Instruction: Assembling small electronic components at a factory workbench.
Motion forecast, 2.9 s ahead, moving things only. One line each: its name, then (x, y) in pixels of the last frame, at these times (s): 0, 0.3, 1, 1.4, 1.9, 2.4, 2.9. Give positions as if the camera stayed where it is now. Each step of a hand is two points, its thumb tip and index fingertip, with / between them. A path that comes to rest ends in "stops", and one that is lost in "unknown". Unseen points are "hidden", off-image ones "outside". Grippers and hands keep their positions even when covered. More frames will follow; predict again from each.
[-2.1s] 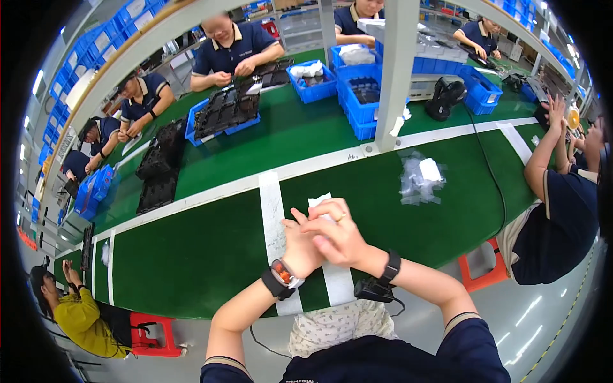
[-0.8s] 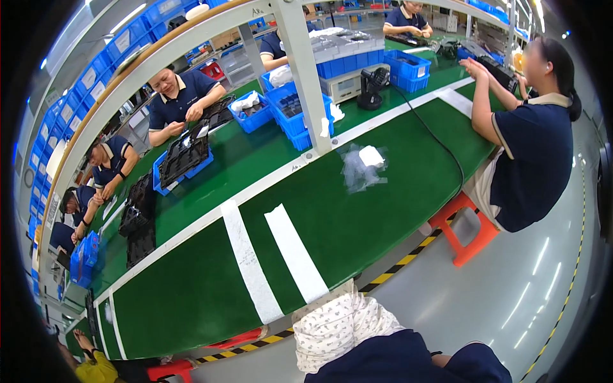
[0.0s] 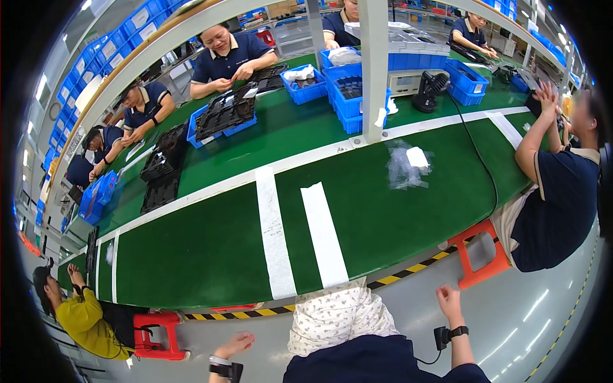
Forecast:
left hand: (252, 338)/(252, 344) (185, 328)/(193, 320) (274, 188)/(286, 198) (298, 216)/(323, 210) (310, 229)/(328, 214) (307, 223)/(323, 208) (310, 216)/(320, 207)
right hand: (438, 291)/(439, 294) (419, 246)/(444, 252) (297, 217)/(291, 203) (298, 241)/(289, 225) (299, 234)/(291, 216) (299, 223)/(296, 208) (300, 220)/(301, 204)

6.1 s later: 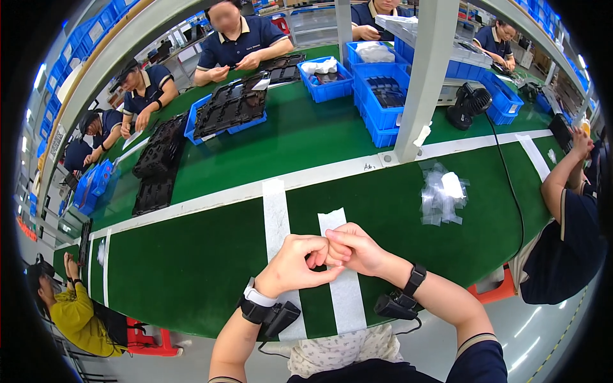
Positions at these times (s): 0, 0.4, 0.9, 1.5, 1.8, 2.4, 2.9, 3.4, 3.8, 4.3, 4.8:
right hand: (329, 227)/(351, 252) (329, 226)/(352, 250) (330, 227)/(350, 251) (332, 227)/(351, 252) (333, 229)/(351, 252) (332, 233)/(330, 255) (333, 235)/(340, 252) (333, 235)/(329, 253) (334, 235)/(330, 253) (333, 234)/(339, 252) (332, 235)/(344, 249)

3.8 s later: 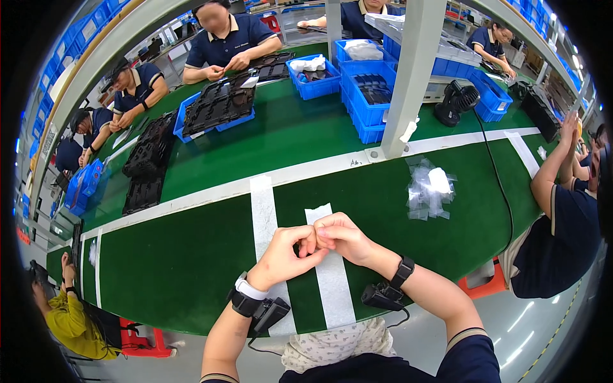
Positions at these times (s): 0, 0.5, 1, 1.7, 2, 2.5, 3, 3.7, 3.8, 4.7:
left hand: (325, 251)/(306, 253) (324, 252)/(325, 246) (324, 250)/(317, 249) (324, 251)/(311, 253) stops
right hand: (320, 230)/(317, 248) (320, 229)/(326, 247) (319, 230)/(331, 244) (319, 232)/(329, 245) stops

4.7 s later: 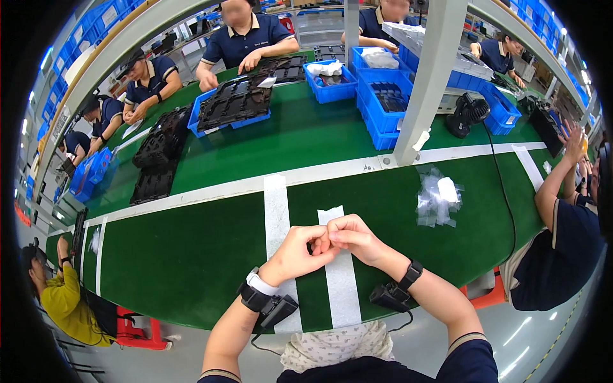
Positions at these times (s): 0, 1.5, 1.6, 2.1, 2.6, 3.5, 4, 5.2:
white earbud charging case: hidden outside outside outside outside (326, 211) (326, 216) (323, 210)
small white earbud: hidden hidden hidden hidden hidden hidden (318, 209) (301, 205)
left hand: (336, 250)/(319, 251) (343, 239)/(329, 241) (342, 240)/(327, 241) (342, 238)/(323, 240) (334, 218)/(330, 222) (321, 213)/(324, 197) (321, 216)/(317, 204) (299, 206)/(305, 192)
right hand: (332, 234)/(337, 249) (472, 162)/(480, 161) (476, 88)/(474, 70) outside (316, 7)/outside (336, 208)/(329, 206) (330, 211)/(326, 210) (330, 205)/(326, 207)

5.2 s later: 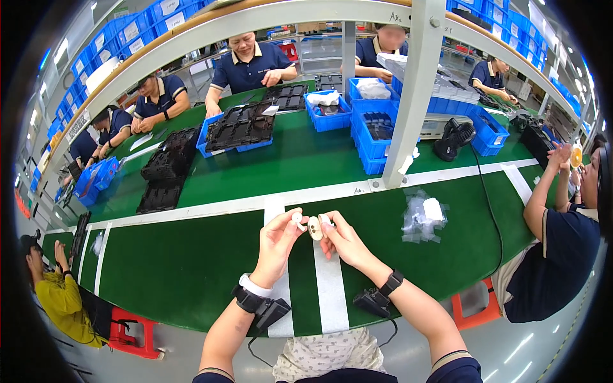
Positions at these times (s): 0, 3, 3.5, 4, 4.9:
white earbud charging case: (317, 227) (317, 229) (331, 216) (365, 192) outside
right hand: (324, 223)/(320, 225) (319, 226)/(318, 224) (328, 220)/(330, 211) (357, 198)/(367, 186) outside

